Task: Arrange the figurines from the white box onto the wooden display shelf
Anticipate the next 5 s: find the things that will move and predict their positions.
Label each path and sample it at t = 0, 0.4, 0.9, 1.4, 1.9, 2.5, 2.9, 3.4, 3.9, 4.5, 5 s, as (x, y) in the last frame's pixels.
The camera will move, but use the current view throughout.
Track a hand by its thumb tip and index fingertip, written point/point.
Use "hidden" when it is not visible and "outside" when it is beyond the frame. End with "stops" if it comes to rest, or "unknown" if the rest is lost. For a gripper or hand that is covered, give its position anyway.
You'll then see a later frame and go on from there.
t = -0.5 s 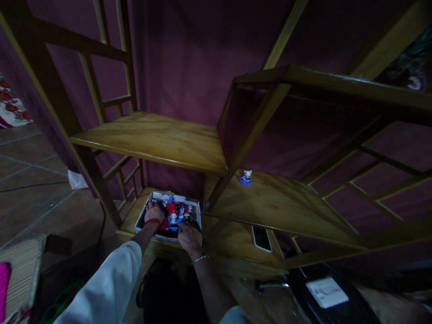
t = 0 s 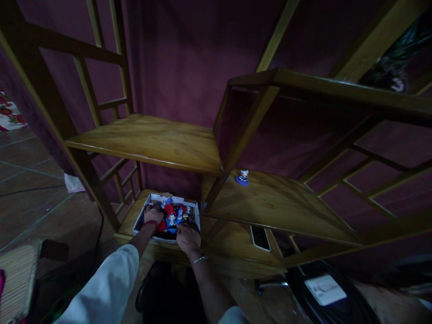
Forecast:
left hand: (160, 213)/(160, 209) (160, 212)/(159, 207) (159, 209)/(159, 207) (161, 209)/(161, 208) (170, 221)/(169, 208) (175, 227)/(178, 211) (172, 227)/(177, 212) (171, 225)/(177, 219) (173, 227)/(177, 222) stops
right hand: (180, 230)/(176, 230) (180, 230)/(176, 230) (179, 230)/(176, 230) (180, 231)/(176, 228) (181, 226)/(179, 222) (180, 223)/(180, 225) (179, 226)/(179, 226) (181, 225)/(181, 222) stops

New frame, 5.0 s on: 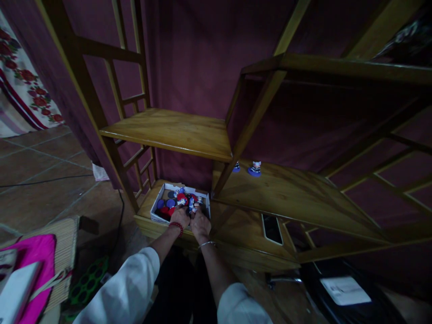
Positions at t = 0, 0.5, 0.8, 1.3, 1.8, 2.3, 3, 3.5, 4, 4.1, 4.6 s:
left hand: (188, 214)/(189, 210) (189, 214)/(187, 208) (189, 214)/(185, 205) (188, 214)/(183, 199) (189, 213)/(181, 200) (187, 214)/(187, 202) (185, 214)/(185, 209) (184, 212)/(184, 209) (184, 211)/(186, 208) (184, 212)/(186, 208) (190, 213)/(190, 210)

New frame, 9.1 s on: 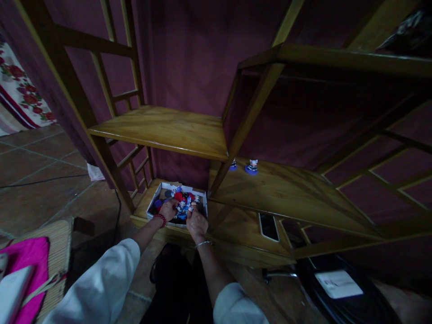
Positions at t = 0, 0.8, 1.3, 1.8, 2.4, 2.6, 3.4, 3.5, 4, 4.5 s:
left hand: (175, 211)/(179, 204) (175, 209)/(179, 206) (175, 206)/(178, 205) (176, 206)/(178, 205) (173, 205)/(175, 203) (174, 207)/(175, 202) (180, 213)/(182, 213) (180, 213)/(181, 212) (178, 211)/(179, 211) (180, 208)/(180, 209)

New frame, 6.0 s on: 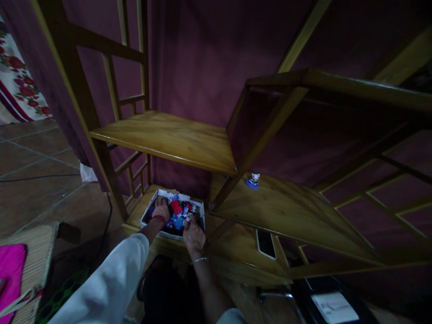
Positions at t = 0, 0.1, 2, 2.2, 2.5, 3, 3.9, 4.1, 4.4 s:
small white cat figurine: (188, 220) (188, 220) (191, 219) (190, 222) (188, 225) (191, 233) (203, 263) (205, 268) (204, 264)
black round figurine base: hidden hidden hidden hidden (180, 231) (181, 236) (186, 272) (188, 277) (189, 282)
left hand: (167, 212)/(167, 202) (166, 211)/(166, 200) (175, 219)/(179, 212) (176, 224)/(183, 218) (176, 230)/(184, 222) (181, 240)/(187, 229) (194, 291)/(190, 250) (197, 294)/(191, 258) (200, 299)/(195, 270)
right hand: (189, 221)/(190, 216) (189, 222)/(190, 216) (192, 223)/(191, 217) (191, 225)/(190, 219) (190, 229)/(190, 221) (192, 239)/(191, 228) (203, 271)/(202, 257) (205, 275)/(203, 262) (204, 270)/(204, 257)

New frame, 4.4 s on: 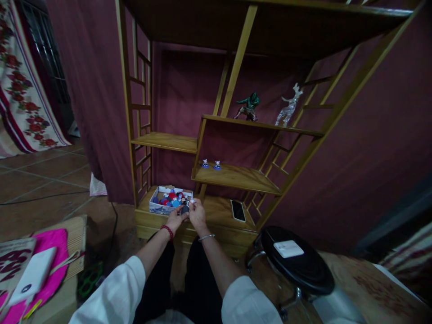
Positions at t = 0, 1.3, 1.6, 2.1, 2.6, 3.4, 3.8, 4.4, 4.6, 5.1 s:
small white cat figurine: (191, 202) (199, 197) (200, 196) (199, 197) (198, 195) (197, 196) (196, 197) (191, 199) (191, 202) (192, 206)
black round figurine base: (184, 210) (194, 202) (195, 201) (194, 203) (193, 202) (192, 203) (192, 204) (188, 206) (188, 209) (189, 214)
left hand: (190, 213)/(187, 206) (192, 200)/(195, 202) (191, 198)/(196, 202) (190, 198)/(195, 204) (189, 197)/(195, 204) (188, 197)/(195, 204) (188, 198)/(194, 205) (184, 200)/(192, 206) (184, 202)/(192, 209) (184, 206)/(192, 212)
right hand: (191, 203)/(191, 200) (199, 199)/(198, 196) (199, 199)/(198, 195) (199, 198)/(197, 194) (198, 198)/(196, 192) (197, 199)/(194, 194) (196, 200)/(194, 195) (192, 203)/(189, 197) (192, 206)/(188, 200) (192, 211)/(189, 205)

